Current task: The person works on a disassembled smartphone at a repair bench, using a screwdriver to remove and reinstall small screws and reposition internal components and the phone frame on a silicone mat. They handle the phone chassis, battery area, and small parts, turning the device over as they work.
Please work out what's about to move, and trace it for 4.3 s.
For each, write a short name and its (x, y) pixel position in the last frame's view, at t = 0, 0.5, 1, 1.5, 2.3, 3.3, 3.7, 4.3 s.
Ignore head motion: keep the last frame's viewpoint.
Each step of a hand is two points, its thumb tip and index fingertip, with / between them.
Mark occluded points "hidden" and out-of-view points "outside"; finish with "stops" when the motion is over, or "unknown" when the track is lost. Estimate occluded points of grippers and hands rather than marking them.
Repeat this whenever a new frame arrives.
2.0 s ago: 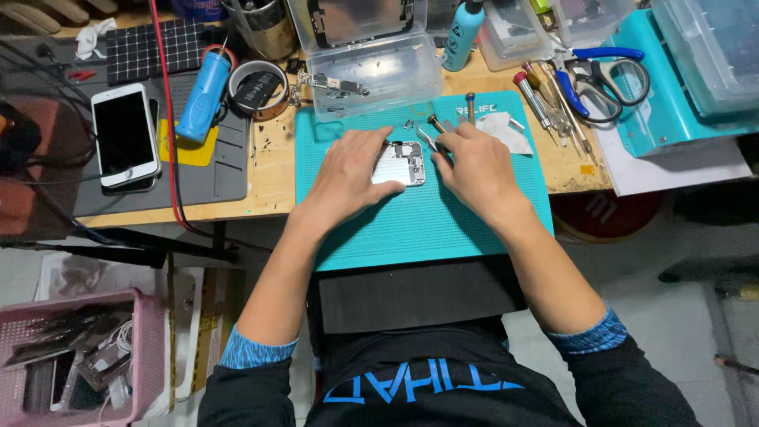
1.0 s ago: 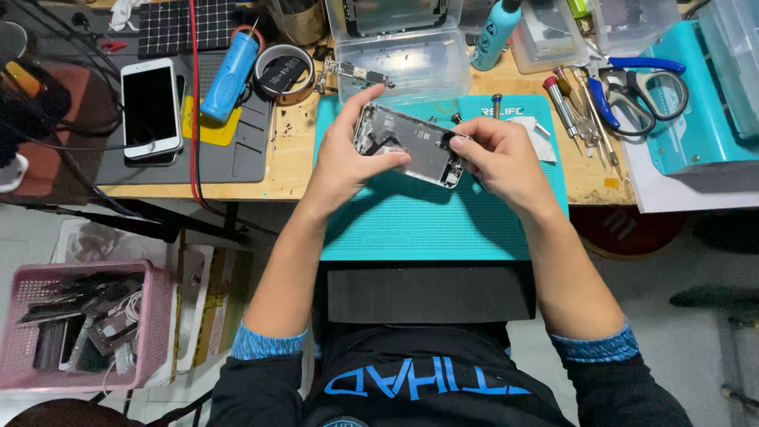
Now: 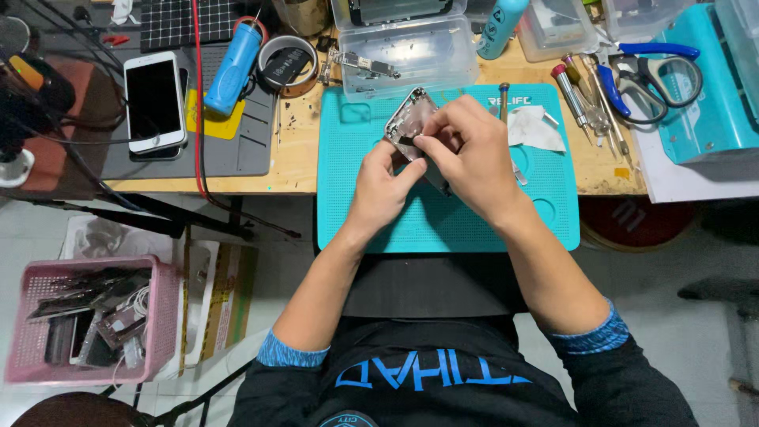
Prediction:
silver phone chassis: (422, 136) (428, 156) (439, 173) (430, 177) (434, 171) (441, 156) (395, 136) (439, 150)
small black flex cable: (409, 141) (475, 98) (446, 129) (434, 127) (426, 126) (429, 115) (432, 130) (435, 151)
left hand: (424, 163)/(424, 140) (412, 140)/(429, 114) (438, 142)/(438, 117) (428, 138)/(433, 129) (429, 139)/(431, 121) (416, 126)/(422, 108) (347, 116)/(348, 95) (401, 143)/(404, 111)
right hand: (419, 138)/(430, 129) (489, 104)/(498, 95) (465, 128)/(477, 101) (450, 134)/(449, 124) (441, 129)/(435, 116) (442, 123)/(443, 106) (459, 126)/(469, 117) (444, 139)/(448, 123)

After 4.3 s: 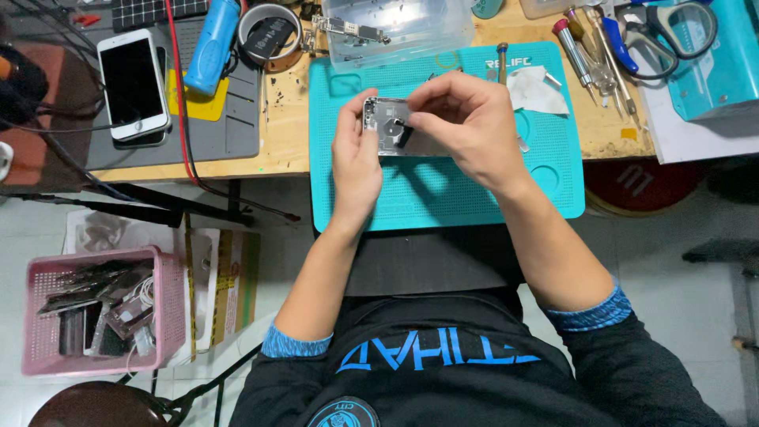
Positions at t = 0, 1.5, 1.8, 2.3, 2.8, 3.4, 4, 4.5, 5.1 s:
small black flex cable: (402, 132) (380, 129) (378, 127) (379, 124) (379, 127) (380, 128) (379, 119) (396, 123) (383, 130)
left hand: (373, 123)/(373, 89) (371, 132)/(358, 87) (369, 131)/(369, 99) (373, 126)/(373, 96) (374, 132)/(371, 93) (372, 126)/(372, 101) (365, 120)/(367, 94) (375, 122)/(379, 95) (373, 129)/(377, 104)
right hand: (412, 118)/(415, 100) (394, 122)/(397, 129) (387, 121)/(388, 129) (389, 117)/(391, 124) (388, 121)/(392, 129) (387, 126)/(391, 132) (413, 109)/(417, 98) (408, 110)/(417, 107) (407, 112)/(418, 113)

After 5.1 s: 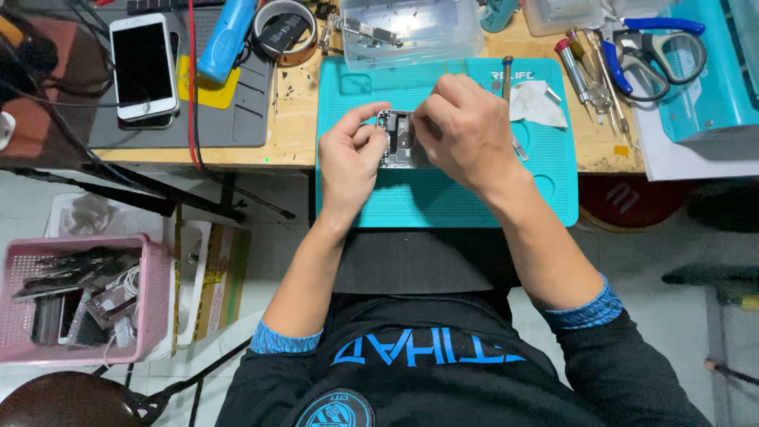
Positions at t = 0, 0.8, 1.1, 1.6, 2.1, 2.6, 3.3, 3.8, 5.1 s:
left hand: (382, 132)/(387, 108) (383, 128)/(387, 108) (393, 123)/(391, 112) (393, 123)/(389, 114) (389, 120)/(391, 108) (388, 119)/(393, 109) (390, 124)/(394, 115) (390, 124)/(390, 119) (405, 122)/(404, 112)
right hand: (418, 117)/(429, 118) (414, 121)/(416, 113) (410, 122)/(409, 116) (407, 120)/(407, 110) (407, 119)/(406, 108) (409, 123)/(416, 115) (405, 123)/(416, 121) (415, 132)/(420, 110) (466, 106)/(468, 94)

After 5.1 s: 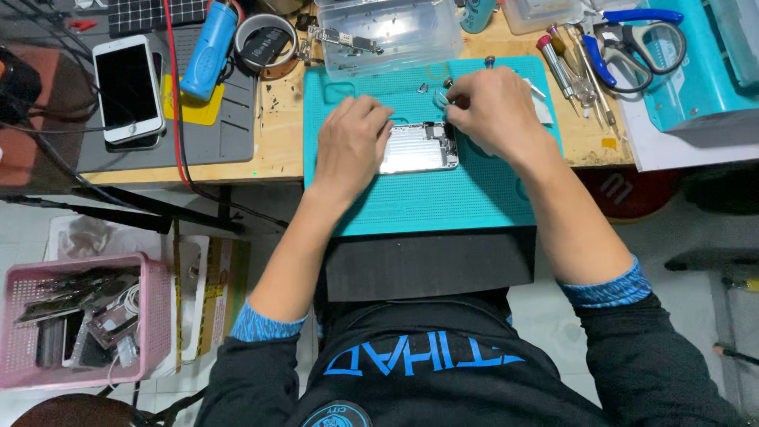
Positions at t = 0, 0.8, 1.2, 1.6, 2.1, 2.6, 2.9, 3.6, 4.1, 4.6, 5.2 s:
silver phone chassis: (412, 148) (410, 148) (410, 148) (410, 148) (410, 148) (410, 148) (410, 148) (405, 147) (400, 147) stops
curved metal tweezers: (442, 102) (464, 86) (457, 94) (443, 103) (442, 107) (435, 107) (436, 94) (408, 117) (387, 116) (381, 111) (388, 111)
tiny metal bracket: (422, 88) (419, 89) (417, 90) (402, 105) (402, 107) (399, 115) (403, 100) (388, 128) (377, 128) stops
left hand: (391, 126)/(389, 116) (432, 91)/(420, 97) (417, 99)/(414, 99) (387, 101)/(395, 101) (389, 110)/(396, 106) (385, 113)/(393, 110) (380, 120)/(375, 107) (375, 142)/(371, 138) stops
right hand: (451, 106)/(452, 94) (468, 83)/(464, 81) (427, 105)/(430, 93) (407, 110)/(411, 102) (409, 108)/(412, 110) (405, 112)/(408, 117) (410, 103)/(416, 108) (399, 128)/(398, 120) (383, 123)/(391, 121) (383, 124)/(389, 120) (383, 127)/(385, 118)

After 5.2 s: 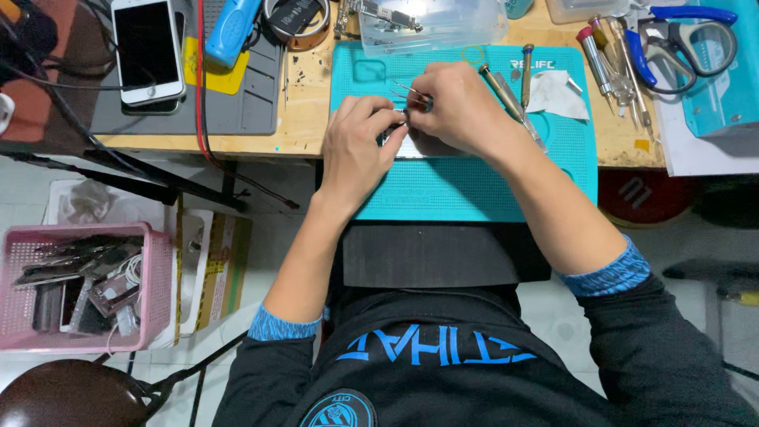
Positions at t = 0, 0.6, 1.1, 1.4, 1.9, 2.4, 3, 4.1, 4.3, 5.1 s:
curved metal tweezers: (420, 98) (432, 98) (432, 105) (427, 105) (422, 102) (420, 95) (446, 89) (432, 104) stops
left hand: (403, 130)/(399, 120) (401, 125)/(395, 98) (399, 118)/(398, 100) (399, 119)/(398, 101) (398, 117)/(395, 101) (397, 111)/(393, 73) (404, 105)/(402, 72) (400, 106)/(399, 81) stops
right hand: (413, 114)/(416, 105) (432, 112)/(423, 97) (426, 119)/(430, 111) (421, 116)/(427, 106) (422, 117)/(428, 106) (420, 111)/(429, 106) (432, 96)/(432, 78) (443, 107)/(443, 105) (441, 109)/(442, 108) (436, 110)/(441, 108)

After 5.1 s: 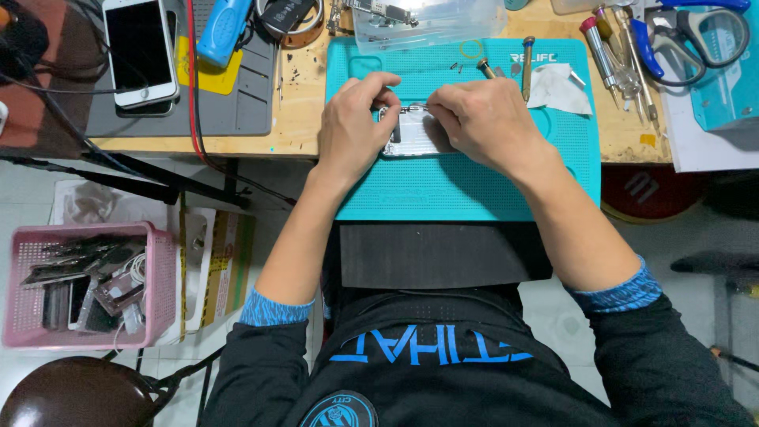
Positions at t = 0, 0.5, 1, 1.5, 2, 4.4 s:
silver phone chassis: (429, 130) (429, 132) (445, 131) (443, 128) (407, 110) (404, 118)
curved metal tweezers: (426, 107) (428, 102) (554, 71) hidden hidden hidden
brass precision screwdriver: (487, 70) (487, 70) (487, 70) (504, 87) (516, 84) (496, 19)
phone logic board: (384, 13) (384, 13) (384, 13) (384, 13) (384, 13) (298, 28)
left hand: (396, 105)/(395, 82) (396, 106)/(394, 83) (427, 141)/(420, 91) (443, 151)/(437, 84) (421, 129)/(392, 72) outside
right hand: (432, 110)/(436, 107) (422, 112)/(422, 97) (554, 78)/(556, 70) (507, 89)/(515, 81) (504, 54)/(513, 56) (496, 21)/(495, 15)

